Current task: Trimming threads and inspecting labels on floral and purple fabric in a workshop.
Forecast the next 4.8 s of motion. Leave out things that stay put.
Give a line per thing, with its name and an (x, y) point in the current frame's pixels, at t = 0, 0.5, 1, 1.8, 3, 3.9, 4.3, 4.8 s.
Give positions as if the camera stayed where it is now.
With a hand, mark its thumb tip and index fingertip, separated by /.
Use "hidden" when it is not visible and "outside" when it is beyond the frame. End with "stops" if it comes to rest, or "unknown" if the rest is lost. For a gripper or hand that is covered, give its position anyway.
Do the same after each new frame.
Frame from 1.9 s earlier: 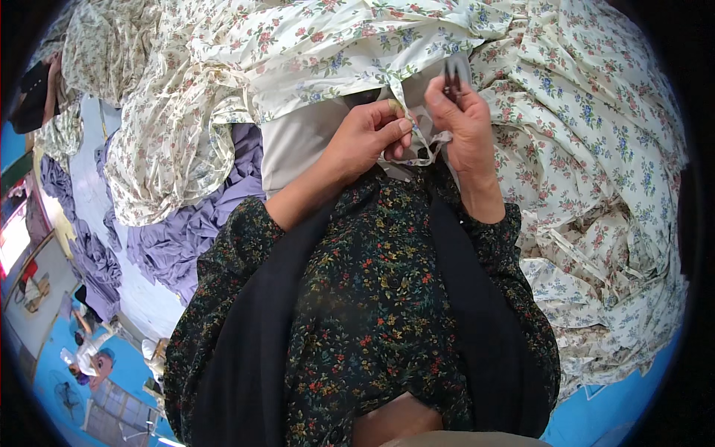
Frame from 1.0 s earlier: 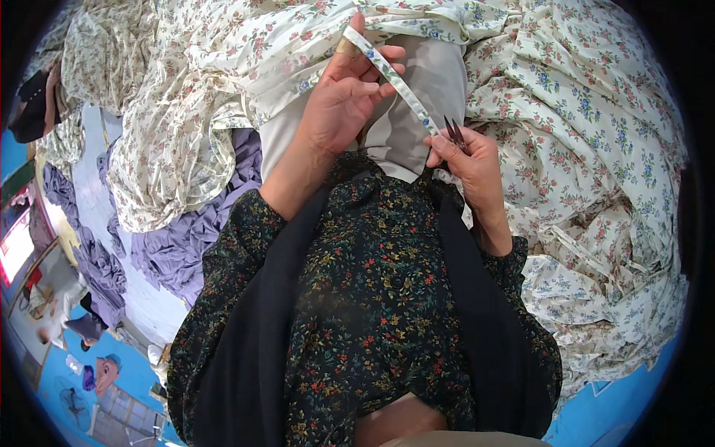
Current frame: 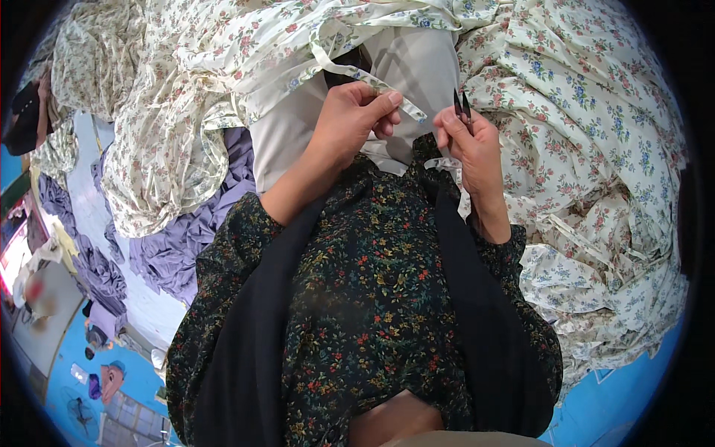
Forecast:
white floral fabric with ties: (302, 39) (279, 41) (335, 5) (316, 37) (302, 41) (294, 44) (302, 44) (341, 26)
black thread snips: (464, 113) (390, 7) (388, 29) (382, 74) hidden hidden (389, 73) (435, 115)
left hand: (401, 94)/(397, 110) (243, 104)/(230, 77) (193, 108)/(187, 97) (344, 95)/(356, 104) (325, 67)/(331, 65) (331, 71)/(337, 66) (347, 116)/(352, 122) (288, 19)/(330, 13)
right hand: (445, 113)/(437, 121) (403, 7)/outside (639, 77)/(633, 66) (361, 91)/(358, 101) (402, 37)/(387, 30) (364, 67)/(376, 61) (373, 95)/(371, 97) (417, 123)/(414, 119)

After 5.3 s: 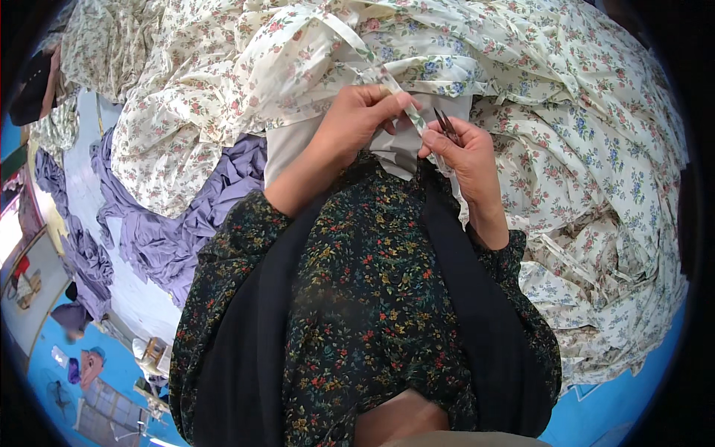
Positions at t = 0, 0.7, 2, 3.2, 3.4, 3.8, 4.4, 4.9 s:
white floral fabric with ties: (374, 47) (369, 50) (334, 62) (331, 61) (331, 61) (332, 63) (347, 9) (353, 19)
black thread snips: (448, 129) (453, 118) (403, 93) (404, 110) (403, 110) (398, 109) (430, 110) (440, 113)
left hand: (402, 88)/(410, 91) (265, 30)/(299, 34) (367, 127)/(369, 138) unknown
right hand: (431, 134)/(426, 130) (435, 130)/(424, 123) (387, 112)/(386, 111) (395, 112)/(409, 99) (392, 111)/(406, 100) (391, 109)/(403, 99) (411, 115)/(406, 114) (431, 120)/(418, 129)

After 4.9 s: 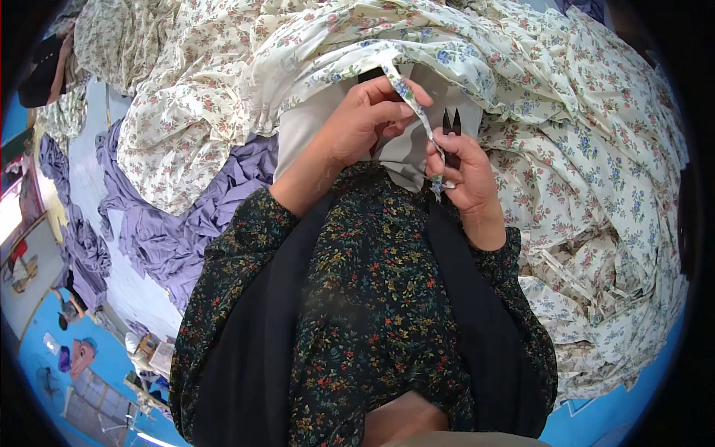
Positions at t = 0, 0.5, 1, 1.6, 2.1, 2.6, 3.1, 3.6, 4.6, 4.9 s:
white floral fabric with ties: (374, 31) (380, 37) (381, 37) (381, 38) (380, 40) (383, 40) stops
black thread snips: (451, 129) (434, 122) (440, 128) (442, 134) (452, 132) (454, 132) (448, 135) (444, 133) (436, 130) (444, 132)
left hand: (410, 112)/(426, 99) (413, 113)/(414, 118) (406, 104)/(409, 111) (402, 100)/(406, 107) (417, 114)/(413, 120) (424, 127)/(420, 129) (422, 123)/(424, 130) (428, 131)/(427, 137) (421, 124)/(420, 133) (417, 120)/(416, 128)
right hand: (442, 135)/(429, 143) (431, 119)/(438, 113) (439, 128)/(443, 126) (436, 126)/(439, 123) (438, 134)/(427, 135) (439, 132)/(433, 134) (447, 134)/(448, 129) (445, 134)/(443, 134) stops

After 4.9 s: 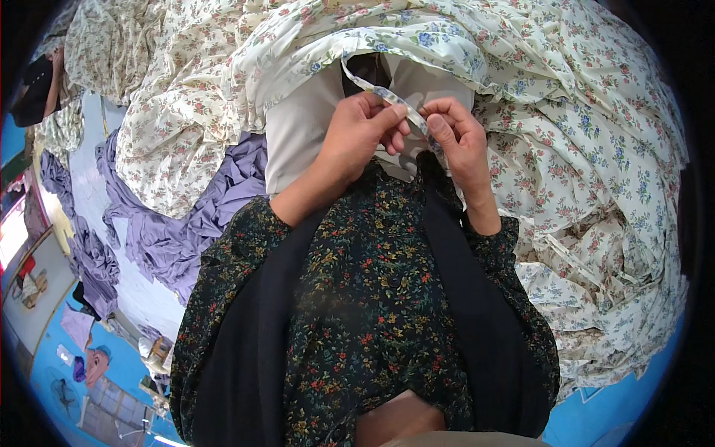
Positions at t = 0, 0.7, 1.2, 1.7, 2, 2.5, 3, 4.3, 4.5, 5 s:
white floral fabric with ties: (363, 28) (364, 30) (362, 29) (362, 29) (361, 32) (361, 31) (294, 37) (344, 34) (356, 29) (392, 32)
black thread snips: (432, 116) (452, 119) (447, 122) (450, 100) (443, 118) (444, 114) (402, 40) (446, 137) (472, 148) (499, 162)
left hand: (403, 106)/(403, 114) (393, 98)/(390, 109) (395, 103)/(395, 112) (410, 124)/(412, 134) (400, 116)/(407, 120) (396, 102)/(404, 115) (241, 115)/(249, 115) (342, 48)/(367, 54) (339, 38)/(364, 43) (325, 28)/(347, 29)
right hand: (428, 119)/(427, 116) (440, 129)/(431, 122) (434, 128)/(428, 127) (429, 110)/(430, 109) (430, 129)/(430, 119) (435, 128)/(436, 123) (414, 49)/(398, 1) (424, 145)/(416, 141) (451, 158)/(445, 152) (481, 171)/(476, 163)

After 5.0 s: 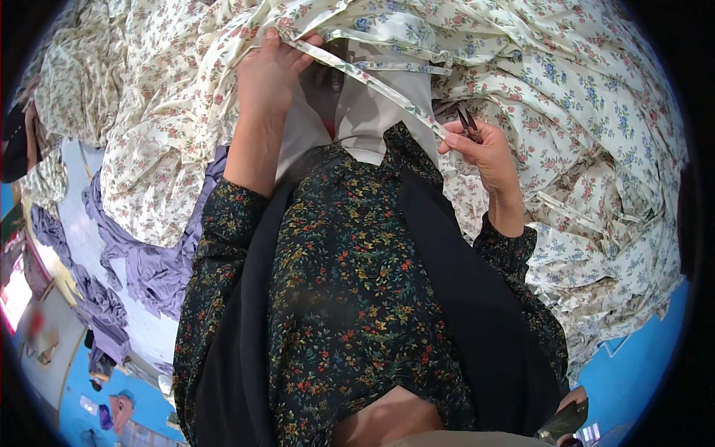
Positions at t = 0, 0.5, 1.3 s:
white floral fabric with ties: (335, 20) (299, 18) (295, 28)
black thread snips: (469, 124) (471, 103) hidden
left hand: (273, 30)/(294, 28) (283, 38)/(307, 46) (184, 110)/(173, 94)
right hand: (452, 136)/(446, 130) (444, 95)/(445, 79) unknown

